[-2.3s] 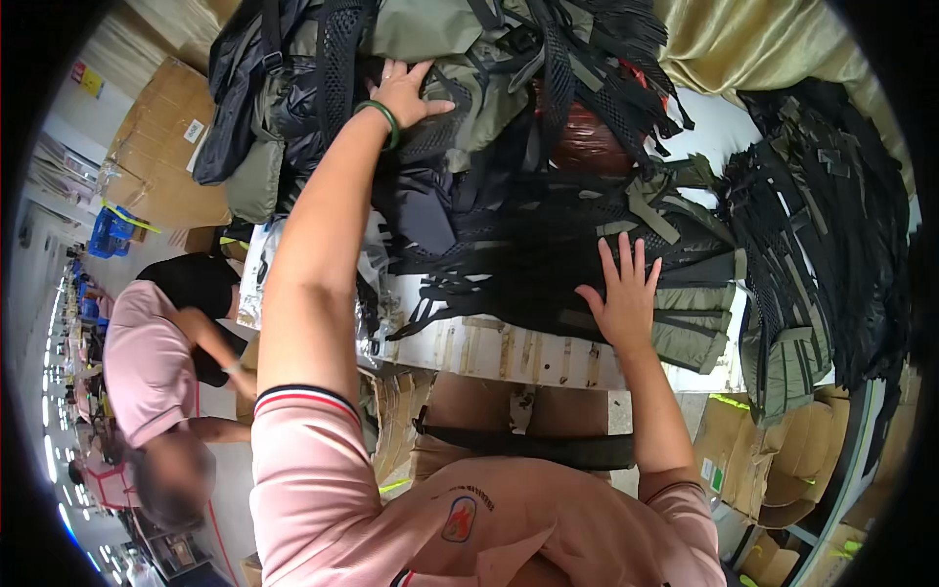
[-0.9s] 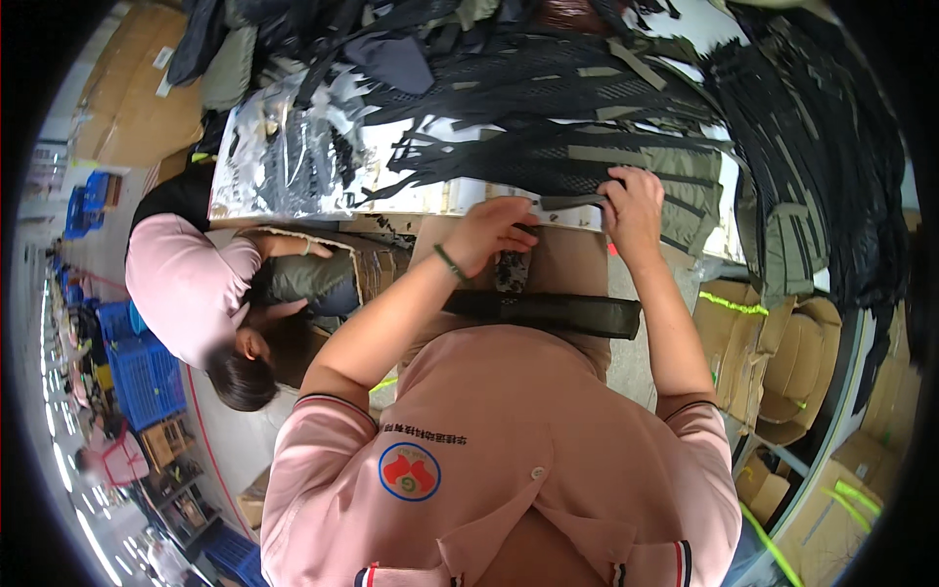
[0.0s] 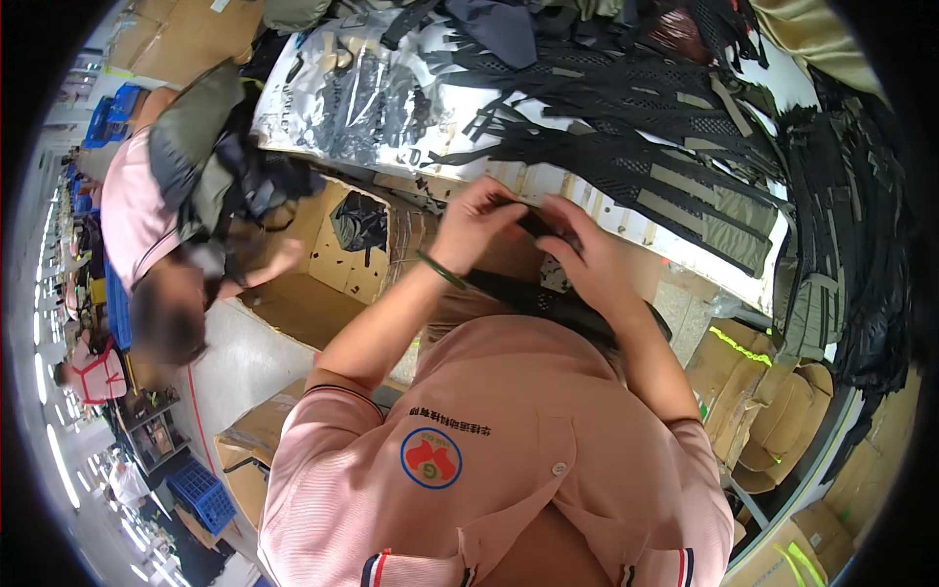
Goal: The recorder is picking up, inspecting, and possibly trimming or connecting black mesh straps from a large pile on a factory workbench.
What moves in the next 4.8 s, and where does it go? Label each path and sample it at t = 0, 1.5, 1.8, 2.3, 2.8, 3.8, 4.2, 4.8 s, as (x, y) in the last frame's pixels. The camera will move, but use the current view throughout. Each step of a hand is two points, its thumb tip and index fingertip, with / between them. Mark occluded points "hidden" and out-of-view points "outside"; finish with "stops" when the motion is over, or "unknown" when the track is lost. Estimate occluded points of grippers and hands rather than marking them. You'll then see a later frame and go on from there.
black mesh strap with olive end: (565, 293) (555, 276) (565, 273) (577, 261) (572, 275) stops
small black plastic buckle: hidden (421, 124) (419, 127) (538, 209) (539, 220) (547, 219) (551, 220) (551, 227)
left hand: (519, 207)/(517, 202) (424, 144)/(413, 133) (427, 132)/(422, 125) (522, 208)/(531, 193) (529, 213)/(544, 198) (536, 217)/(549, 202) (540, 219)/(554, 206) (544, 227)/(559, 213)
right hand: (547, 243)/(553, 205) (499, 218)/(499, 216) (514, 206)/(511, 208) (558, 212)/(546, 215) (554, 240)/(548, 235) (561, 231)/(558, 219) (560, 234)/(559, 222) (565, 241)/(571, 218)

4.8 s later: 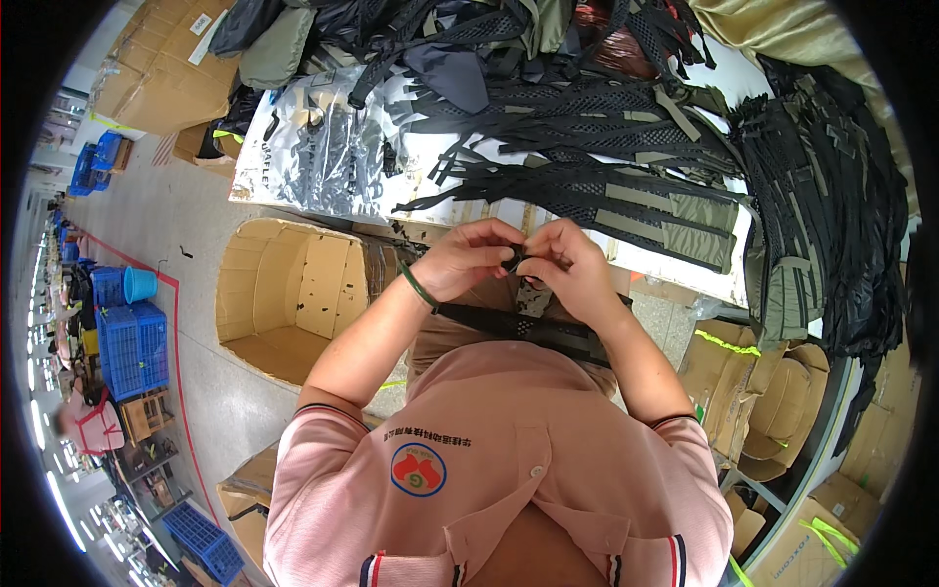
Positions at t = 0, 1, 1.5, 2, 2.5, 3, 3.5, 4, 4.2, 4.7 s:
black mesh strap with olive end: (537, 298) (533, 298) (537, 296) (541, 293) (622, 300) (621, 301) (625, 303) (548, 291) (546, 297) (622, 298)
small black plastic buckle: (514, 255) (510, 260) (518, 259) (525, 237) (535, 252) (532, 241) (533, 255) (531, 253) (533, 263) (514, 239)
left hand: (507, 256)/(520, 241) (505, 252)/(516, 234) (510, 251)/(518, 240) (519, 232)/(517, 232) (531, 276)/(529, 250) (522, 257)/(521, 236) (538, 278)/(530, 238) (526, 277)/(529, 264) (524, 284)/(529, 275) (514, 254)/(497, 234)
right hand: (528, 266)/(531, 244) (522, 263)/(525, 264) (522, 266)/(529, 255) (537, 258)/(547, 248) (530, 249)/(561, 248) (532, 257)/(552, 252) (541, 250)/(559, 248) (545, 259)/(536, 256) (549, 265)/(539, 261) (534, 254)/(547, 245)

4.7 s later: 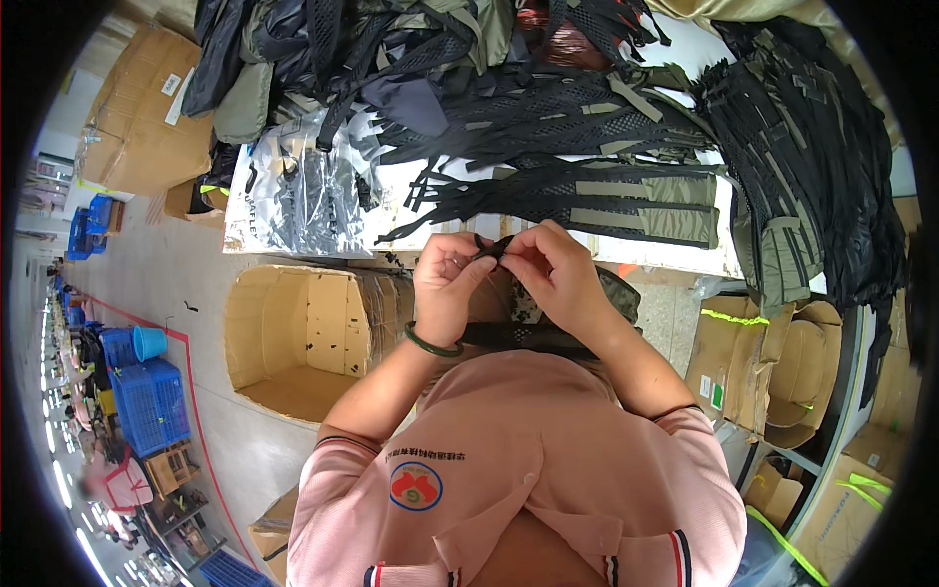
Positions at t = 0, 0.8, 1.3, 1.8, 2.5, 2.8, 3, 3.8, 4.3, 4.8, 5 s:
black mesh strap with olive end: (605, 292) (597, 282) (612, 286) (598, 290) (536, 299) stops
black mesh strap with olive end: hidden hidden hidden (581, 222) (578, 218) (600, 209) (605, 209) (589, 213) (597, 223) (600, 220) (606, 221)
small black plastic buckle: (489, 252) (482, 261) (495, 266) (479, 296) hidden hidden hidden hidden hidden hidden hidden
left hand: (492, 267)/(472, 251) (484, 277)/(461, 271) (494, 287)/(484, 272) (485, 303)/(467, 291) (518, 240)/(518, 221) (485, 192)/(485, 186) (467, 198)/(474, 191) (475, 236)/(481, 242) (375, 204)/(366, 192) (366, 213)/(351, 204) (360, 204)/(353, 194)
right hand: (509, 264)/(520, 253) (500, 272)/(508, 265) (510, 264)/(509, 258) (486, 252)/(491, 237) (597, 223)/(603, 212) (627, 220)/(633, 209) (627, 222)/(634, 209) (610, 217)/(607, 203) (503, 228)/(496, 217) (495, 222)/(494, 218) (500, 220)/(500, 220)

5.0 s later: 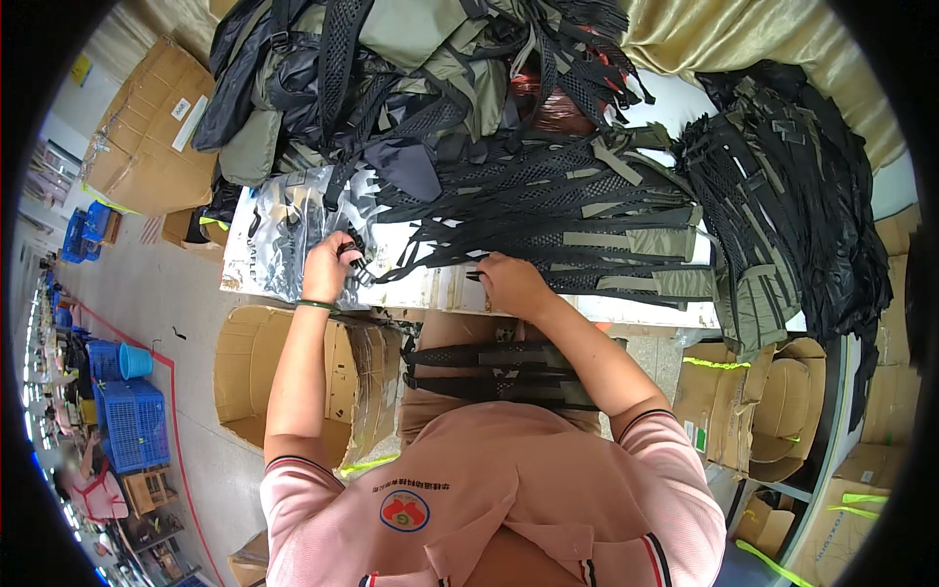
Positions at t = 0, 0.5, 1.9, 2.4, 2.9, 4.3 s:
black mesh strap with olive end: (587, 282) (585, 285) (602, 297) (600, 294) (606, 308) (593, 302)
small black plastic buckle: (351, 252) (457, 272) (505, 289) (498, 295) (505, 297) (510, 291)
left hand: (357, 256)/(351, 246) (441, 265)/(447, 265) (495, 271)/(499, 280) (492, 279)/(493, 288) (495, 278)/(504, 286) (515, 315)/(510, 293)
right hand: (488, 278)/(488, 278) (491, 275)/(485, 272) (515, 300)/(514, 294) (517, 303)/(514, 299) (515, 307)/(523, 300) (516, 300)/(526, 282)

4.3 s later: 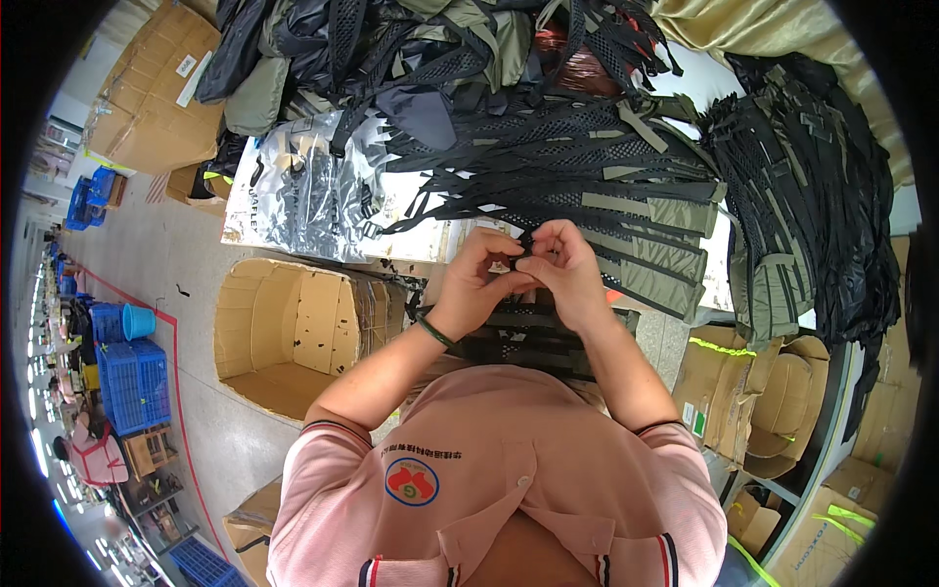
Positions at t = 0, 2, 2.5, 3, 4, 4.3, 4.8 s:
black mesh strap with olive end: (609, 269) (530, 323) stops
black mesh strap with olive end: hidden (584, 255) (582, 255) (591, 253) (617, 272) stops
small black plastic buckle: hidden hidden (363, 206) (395, 214) (498, 249) (500, 250) (503, 261)
left hand: (525, 276)/(521, 252) (412, 224)/(414, 214) (376, 239)/(378, 225) (393, 212)/(396, 210) (489, 232)/(499, 233) (491, 234)/(497, 241) (499, 241)/(508, 248)
right hand: (527, 259)/(539, 242) (492, 248)/(490, 240) (490, 243)/(487, 236) (496, 230)/(491, 223) (514, 256)/(510, 253) (514, 263)/(516, 259) (517, 271)/(516, 274)

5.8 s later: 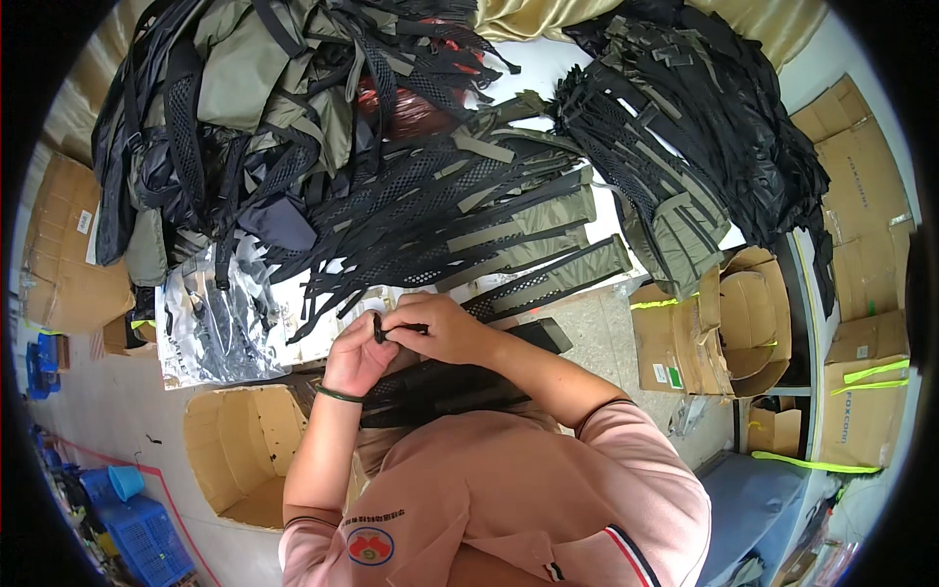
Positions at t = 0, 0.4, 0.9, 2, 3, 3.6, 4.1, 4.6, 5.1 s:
black mesh strap with olive end: (506, 301) (507, 299) (502, 297) (499, 290) (500, 305) (447, 373) stops
bunch of black mesh straps with olive ends: hidden hidden hidden (462, 262) (462, 262) (448, 261) (454, 254) (462, 262) (456, 290)
small black plastic buckle: (379, 329) (391, 326) (386, 313) (404, 327) (399, 366) hidden hidden hidden hidden
left hand: (367, 317)/(379, 314) (377, 315)/(391, 311) (382, 308)/(388, 309) (421, 336)/(406, 322) (405, 376)/(399, 365) (402, 316)/(395, 293) (388, 285)/(382, 274) (372, 304)/(367, 296) (353, 328)/(348, 326)
right hand: (397, 335)/(391, 327) (406, 331)/(401, 325) (408, 324)/(400, 318) (411, 315)/(416, 301) (408, 324)/(407, 324) (467, 238)/(462, 228) (479, 239)/(472, 226) (501, 248)/(502, 240) (387, 326)/(374, 315)

